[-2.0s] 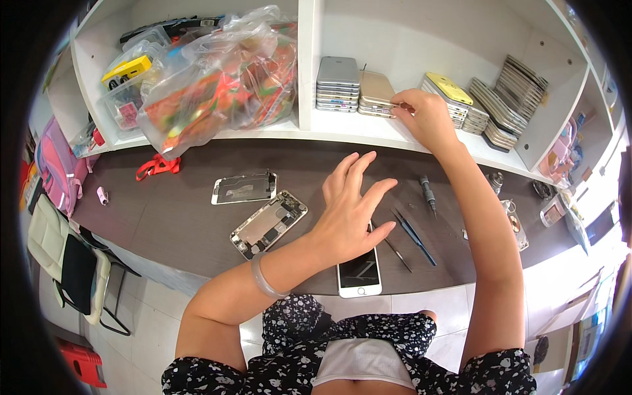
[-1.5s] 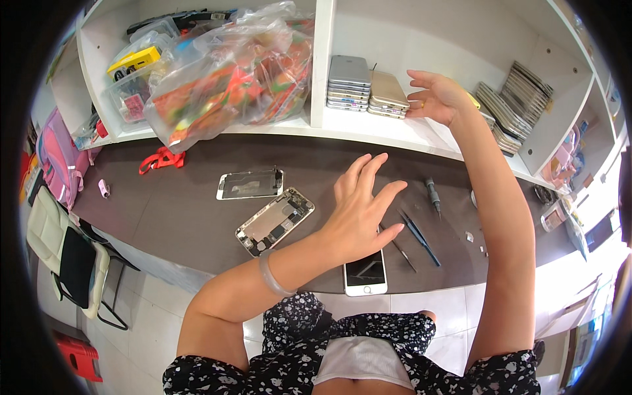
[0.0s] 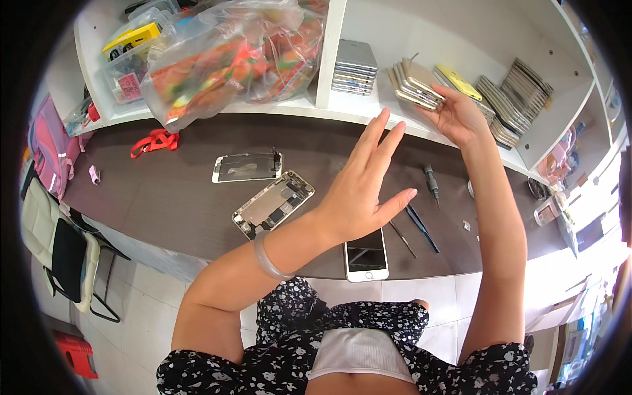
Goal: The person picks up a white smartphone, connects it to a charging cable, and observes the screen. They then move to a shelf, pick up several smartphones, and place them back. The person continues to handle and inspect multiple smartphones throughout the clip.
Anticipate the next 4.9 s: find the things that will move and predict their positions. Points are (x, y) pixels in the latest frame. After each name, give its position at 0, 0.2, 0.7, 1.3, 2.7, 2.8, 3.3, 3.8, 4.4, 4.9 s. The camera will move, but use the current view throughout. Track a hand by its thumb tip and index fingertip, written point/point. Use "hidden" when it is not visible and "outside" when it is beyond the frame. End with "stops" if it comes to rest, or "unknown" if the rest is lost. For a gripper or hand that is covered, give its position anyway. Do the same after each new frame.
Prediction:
stack of gold smartphones: (416, 84) (408, 84) (394, 83) (415, 83) (425, 91) (421, 90) (424, 90) (414, 80) hidden hidden
left hand: (411, 192)/(402, 123) (408, 193)/(404, 130) (405, 196)/(405, 140) (400, 201)/(403, 149) (400, 205)/(400, 158) (399, 205)/(399, 159) (401, 206)/(402, 160) (402, 205)/(403, 160) (410, 197)/(403, 145) (411, 200)/(406, 148)
right hand: (434, 87)/(424, 89) (423, 81)/(416, 85) (405, 87)/(404, 72) (418, 93)/(417, 79) (439, 93)/(430, 76) (440, 110)/(434, 89) (444, 114)/(436, 84) (430, 106)/(418, 94) (371, 50)/(372, 63) (369, 47)/(367, 55)

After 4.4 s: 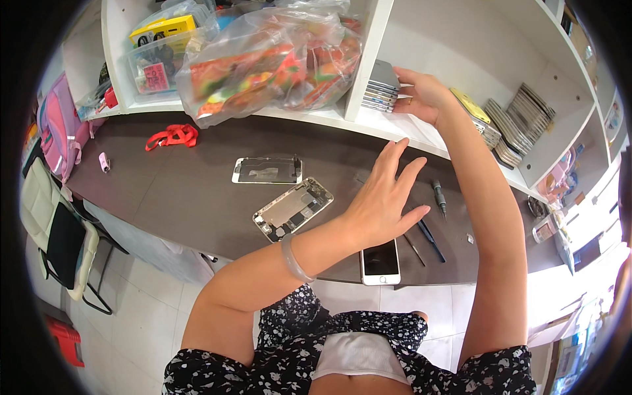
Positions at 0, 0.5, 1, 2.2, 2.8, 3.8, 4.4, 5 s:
right hand: (395, 69)/(393, 81) (393, 67)/(389, 73) (397, 66)/(392, 69) (397, 69)/(392, 64) (397, 76)/(392, 70) (397, 85)/(394, 74) (397, 80)/(396, 75) (396, 78)/(386, 74)

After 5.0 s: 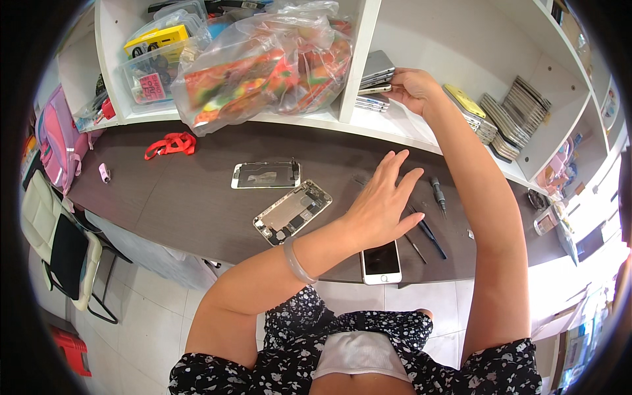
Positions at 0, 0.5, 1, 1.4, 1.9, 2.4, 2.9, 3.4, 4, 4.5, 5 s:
silver iPhone with white front: hidden hidden hidden (380, 92) (392, 85) (405, 89) (395, 86) (415, 83) (397, 78) (388, 154) (405, 178)
right hand: (389, 77)/(380, 74) (389, 78)/(382, 73) (390, 74)/(380, 68) (390, 82)/(383, 73) (400, 71)/(396, 70) (413, 84)/(414, 83) (393, 78)/(391, 80) (431, 98)/(435, 72) (412, 99)/(418, 86) (420, 183)/(429, 163) (427, 182)/(432, 152)

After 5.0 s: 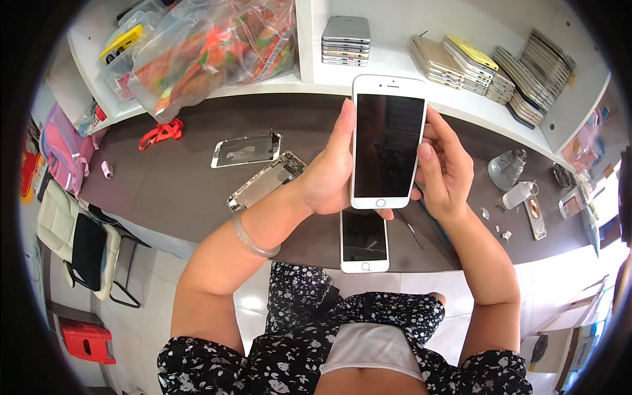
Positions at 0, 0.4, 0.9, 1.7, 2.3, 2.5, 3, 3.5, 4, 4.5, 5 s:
silver iPhone with white front: (387, 142) (384, 145) (373, 142) (397, 168) (398, 132) (425, 89) (389, 90) (406, 125) (413, 136) stops
left hand: (338, 94)/(420, 128) (333, 93)/(419, 134) (334, 92)/(408, 130) (398, 147)/(391, 132) (390, 137)/(379, 111) (390, 132)/(385, 111) (371, 121)/(382, 115) (396, 170)/(393, 159) (404, 181)/(400, 170) stops
right hand: (418, 146)/(423, 108) (418, 147)/(425, 117) (405, 154)/(407, 109) (412, 141)/(398, 125) (406, 142)/(406, 111) (437, 86)/(426, 76) (400, 78)/(412, 75) (362, 60)/(365, 41) (370, 82)/(368, 51) (370, 84)/(369, 53) (366, 72)/(370, 48)

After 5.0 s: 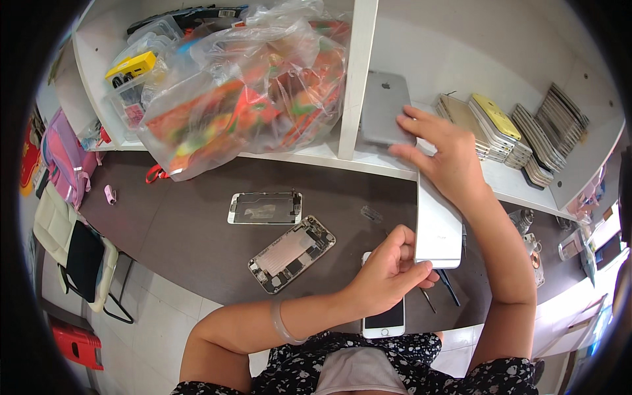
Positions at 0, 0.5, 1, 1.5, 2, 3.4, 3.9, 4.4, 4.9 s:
stack of smartphones with gray top: (386, 111) (386, 105) (389, 102) (395, 102) (390, 100) (484, 305) (490, 321) (484, 321) (497, 298)
silver iPhones with barcode labels: hidden hidden hidden hidden hidden (436, 295) (440, 311) (427, 308) (442, 313)
left hand: (428, 263)/(425, 251) (429, 265)/(425, 254) (431, 263)/(425, 253) (438, 264)/(432, 252) (424, 241)/(423, 229) (439, 316)/(454, 294) (435, 340)/(452, 307) (440, 355)/(440, 305) (417, 351)/(417, 298)
right hand: (402, 147)/(408, 118) (400, 89)/(404, 83) (402, 77)/(397, 86) (409, 69)/(411, 98) (396, 80)/(393, 83) (499, 322)/(486, 291) (511, 327)/(502, 308) (507, 338)/(500, 311) (508, 320)/(502, 295)

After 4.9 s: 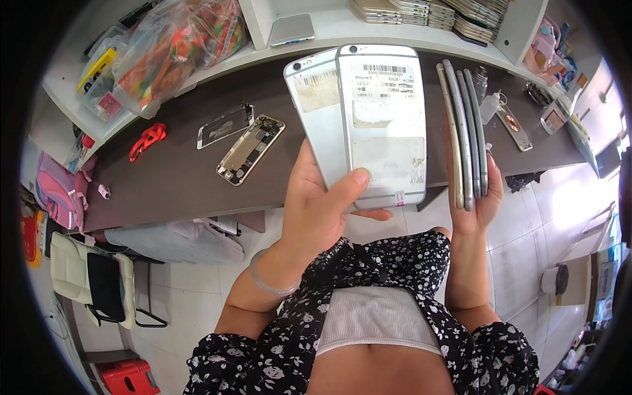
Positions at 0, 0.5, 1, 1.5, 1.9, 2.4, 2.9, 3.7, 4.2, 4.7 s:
stack of smartphones with gray top: (462, 134) (470, 138) (457, 137) (441, 134) (438, 143) (420, 147) (427, 134) (431, 140) (448, 139) (448, 135)
silver iPhones with barcode labels: (375, 126) (383, 132) (372, 138) (336, 134) (346, 134) (318, 123) (318, 125) (347, 124) (300, 36) (299, 25)
left hand: (363, 171)/(346, 123) (368, 182)/(354, 126) (389, 194)/(365, 136) (386, 185)/(367, 134) (404, 195)/(374, 137) (369, 160)/(347, 128) (358, 158)/(357, 128) (390, 173)/(369, 134) (299, 42)/(277, 23) (323, 38)/(283, 12)
right hand: (490, 162)/(469, 135) (497, 166)/(479, 141) (487, 170)/(463, 134) (481, 165)/(459, 118) (461, 186)/(444, 142) (441, 193)/(430, 149) (470, 179)/(449, 148) (451, 176)/(435, 144) (469, 167)/(454, 140) (466, 159)/(453, 134)

